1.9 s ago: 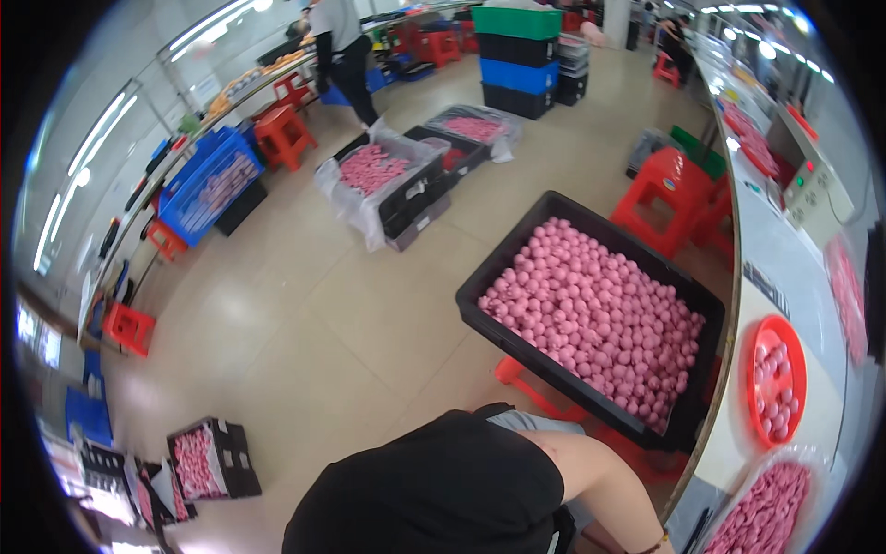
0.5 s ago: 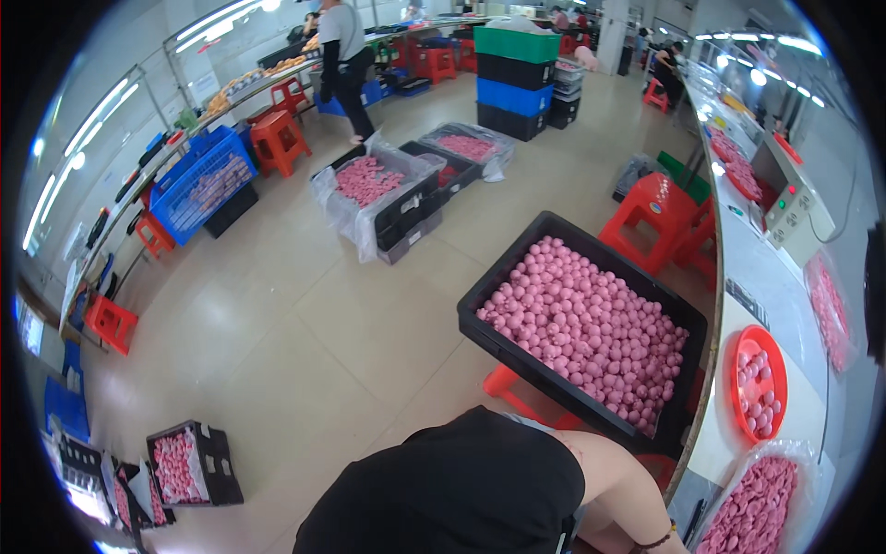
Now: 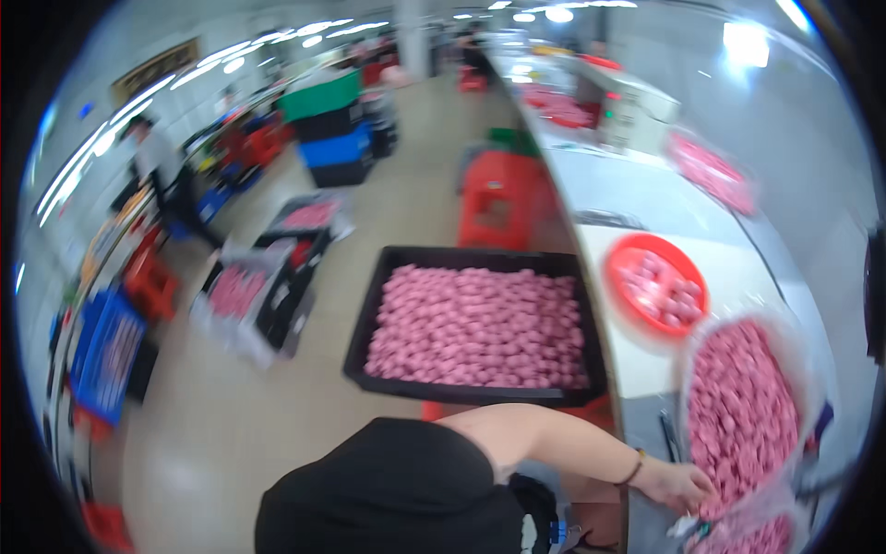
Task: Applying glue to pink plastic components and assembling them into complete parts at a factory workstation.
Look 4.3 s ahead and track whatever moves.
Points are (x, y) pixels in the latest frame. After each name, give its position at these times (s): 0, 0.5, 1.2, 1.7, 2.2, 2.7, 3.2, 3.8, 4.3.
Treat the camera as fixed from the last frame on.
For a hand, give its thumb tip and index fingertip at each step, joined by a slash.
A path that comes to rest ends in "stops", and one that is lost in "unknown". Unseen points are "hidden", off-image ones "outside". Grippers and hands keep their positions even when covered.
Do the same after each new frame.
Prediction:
translucent glue bottle with blue needle tip: (684, 526) outside (729, 540) (734, 526) (741, 511) (735, 532) (698, 553) outside outside
pink round-rimmed half shell: hidden (691, 517) (684, 517) (686, 517) (676, 528) (675, 516) (671, 522) stops
left hand: (706, 502)/(712, 502) (690, 515)/(698, 514) (681, 515)/(691, 516) (681, 513)/(695, 512) (669, 526)/(685, 524) (666, 517)/(684, 508) (659, 523)/(680, 514) stops
right hand: outside outside outside outside outside outside outside/(686, 545) stops

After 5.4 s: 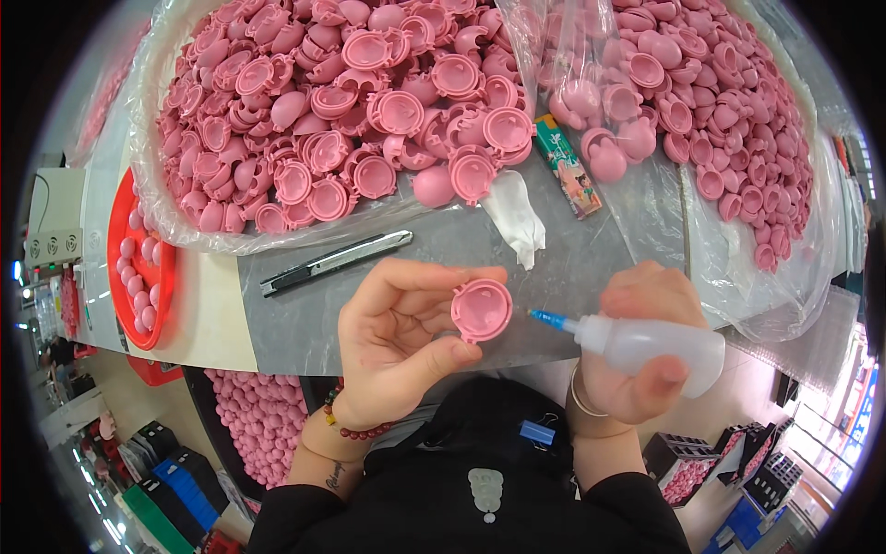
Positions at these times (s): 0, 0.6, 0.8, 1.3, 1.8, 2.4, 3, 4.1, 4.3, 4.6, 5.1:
translucent glue bottle with blue needle tip: (651, 349) (551, 267) (412, 308) (422, 429) (422, 429) (422, 429) (422, 429) (422, 429) (422, 429) (587, 257) (642, 320)
pink round-rimmed half shell: (482, 309) (466, 302) (461, 314) (501, 302) (532, 331) (513, 364) (514, 375) (504, 385) (488, 379) (421, 375) hidden
pink domed half shell with bumps: hidden hidden hidden hidden hidden (535, 364) (525, 375) (508, 380) (489, 377) (421, 372) hidden
left hand: (471, 353)/(453, 278) (437, 340)/(447, 254) (452, 344)/(456, 267) (490, 338)/(498, 261) (512, 360)/(528, 282) (506, 413)/(499, 327) (504, 406)/(513, 341) (508, 419)/(521, 321) (461, 364)/(517, 334) (357, 337)/(457, 358) (138, 279)/(132, 268)
right hand: (653, 388)/(605, 292) (614, 255)/(636, 208) (599, 259)/(628, 218) (697, 205)/(709, 189) (704, 256)/(708, 231) (518, 397)/(561, 351) (502, 364)/(525, 359) (494, 411)/(517, 357) (519, 404)/(574, 336) (568, 254)/(606, 200) (656, 271)/(647, 238)

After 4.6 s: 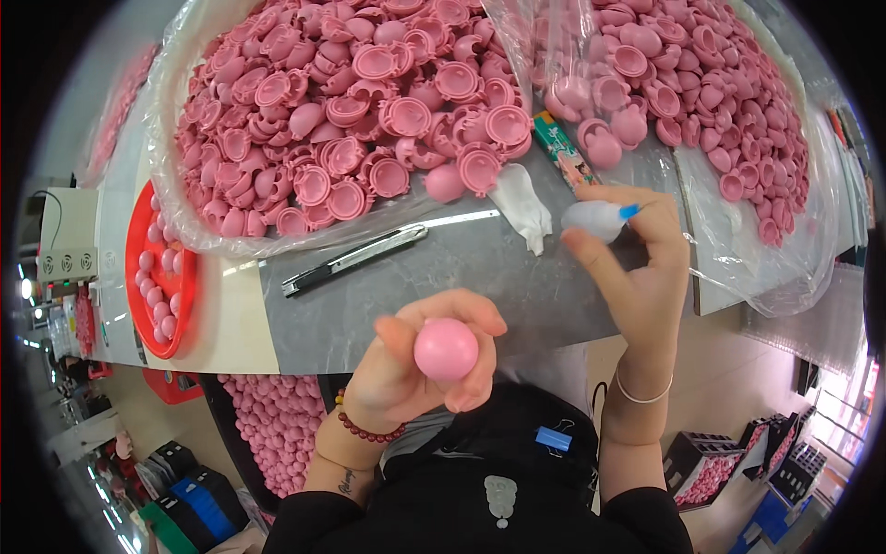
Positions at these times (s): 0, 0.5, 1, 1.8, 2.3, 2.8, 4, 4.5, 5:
translucent glue bottle with blue needle tip: (594, 222) (653, 266) (657, 270) (582, 318) (658, 385) (604, 422) (641, 401) stops
left hand: (383, 311)/(480, 337) (161, 282)/(154, 272) (260, 227)/(247, 214) (517, 356)/(502, 297) (521, 389)/(498, 305) (531, 390)/(503, 313) (531, 402)/(499, 316) (523, 386)/(508, 316) (534, 400)/(500, 317)
right hand: (580, 238)/(611, 184) (663, 243)/(653, 217) (662, 246)/(651, 220) (606, 367)/(535, 307) (644, 497)/(661, 367) (558, 505)/(570, 397) (618, 507)/(617, 366) (625, 508)/(615, 366) (618, 507)/(605, 363)

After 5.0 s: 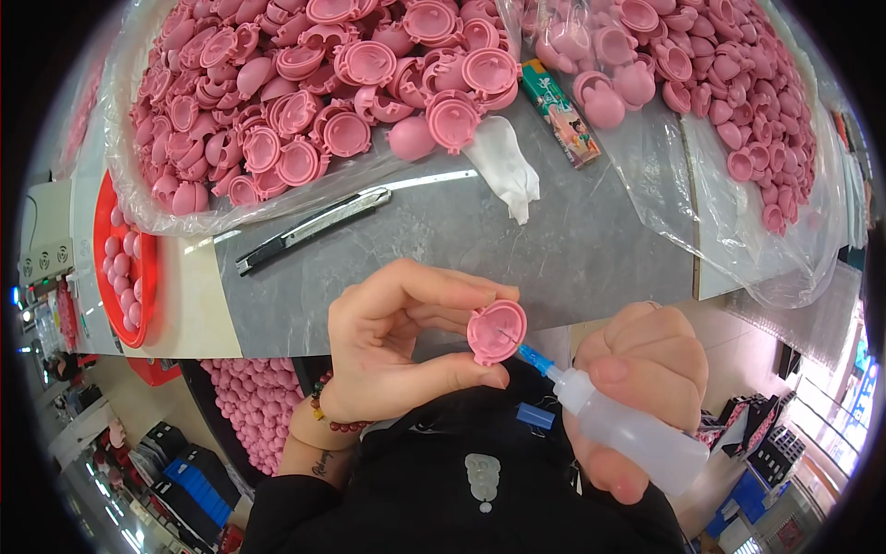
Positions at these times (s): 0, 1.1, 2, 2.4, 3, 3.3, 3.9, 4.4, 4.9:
translucent glue bottle with blue needle tip: (631, 431) (598, 190) (591, 193) stops
pink round-rimmed half shell: (496, 331) (469, 319) (483, 335) (478, 336) (458, 337) (465, 333) (473, 320) (462, 322) (473, 315)
pink domed half shell with bumps: hidden hidden (724, 192) (687, 229) (685, 223) (681, 219) (658, 230) (646, 240) (659, 258)
left hand: (509, 396)/(469, 301) (460, 372)/(458, 270) (483, 399)/(462, 294) (476, 419)/(468, 289) (447, 409)/(453, 279) (458, 409)/(455, 283) (460, 377)/(459, 264) (439, 361)/(468, 259) (459, 361)/(461, 253)
right hand: (600, 533)/(595, 367) (601, 220)/(637, 161) (722, 194)/(734, 182) (699, 234)/(698, 214) (699, 244)/(692, 201) (695, 241)/(692, 194) (664, 229)/(672, 208) (647, 256)/(654, 221) (652, 274)/(663, 229)

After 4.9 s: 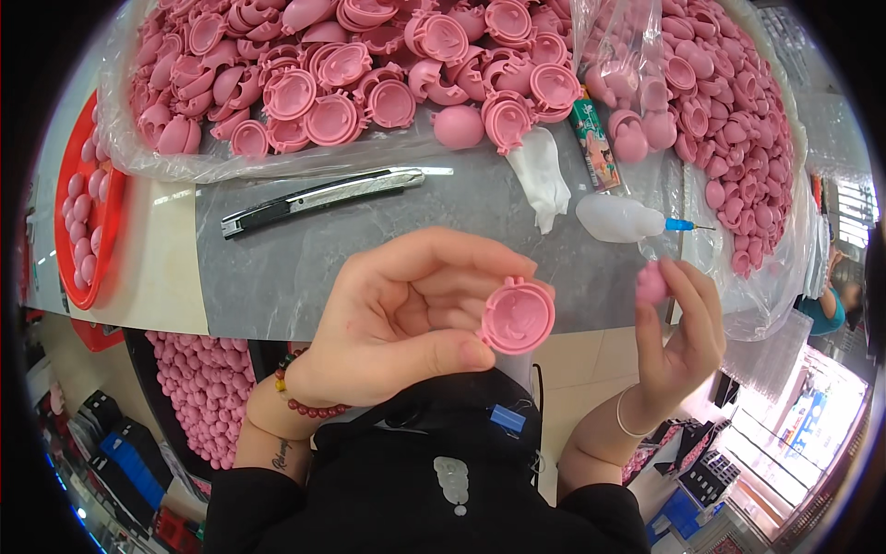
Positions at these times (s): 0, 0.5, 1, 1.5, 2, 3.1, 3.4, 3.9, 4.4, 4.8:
pink round-rimmed half shell: (516, 316) (499, 344) (451, 361) (447, 353) (530, 352) (544, 344) (545, 346) (525, 347) (523, 349) (512, 366)
pink domed half shell with bumps: (651, 284) (640, 371) (624, 372) (632, 370) (544, 345) (560, 338) (558, 338) (532, 345) (531, 345) (522, 364)
left hand: (506, 360)/(502, 253) (471, 357)/(509, 267) (420, 368)/(460, 278) (399, 371)/(457, 279) (514, 404)/(531, 304) (525, 376)/(538, 299) (525, 378)/(539, 311) (520, 399)/(521, 300) (525, 405)/(522, 304) (508, 432)/(516, 267)
right hand: (641, 297)/(660, 260) (613, 363)/(667, 339) (566, 373)/(649, 359) (581, 383)/(654, 355) (516, 390)/(571, 321) (539, 366)/(578, 323) (530, 364)/(570, 320) (511, 326)/(524, 312) (492, 351)/(525, 315) (474, 379)/(513, 330)

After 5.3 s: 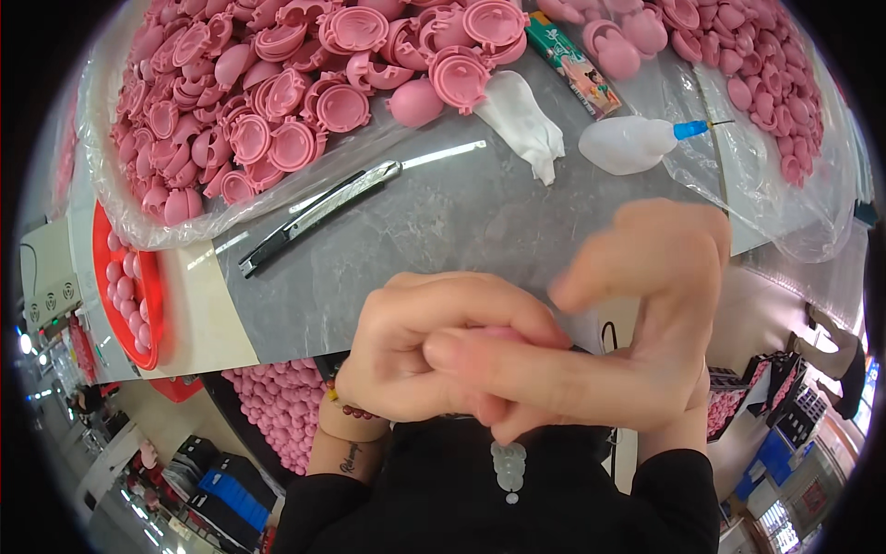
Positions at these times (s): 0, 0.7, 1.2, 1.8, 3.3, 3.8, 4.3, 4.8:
pink round-rimmed half shell: (498, 337) (501, 386) (501, 383) (528, 362) (565, 409) (568, 417) (595, 406) (532, 351)
pink domed half shell with bumps: (503, 335) (503, 386) (503, 383) (530, 360) (565, 415) (569, 423) (595, 411) (533, 351)
left hand: (502, 439)/(539, 334) (536, 425)/(531, 357) (533, 422)/(532, 352) (544, 396)/(536, 324) (495, 367)/(589, 383) (513, 397)/(598, 371) (546, 390)/(605, 355) (540, 397)/(550, 300)
right hand: (493, 406)/(493, 332) (426, 429)/(471, 312) (428, 436)/(447, 306) (466, 384)/(465, 287) (555, 459)/(553, 334) (547, 454)/(581, 376) (554, 449)/(620, 375) (560, 397)/(590, 398)

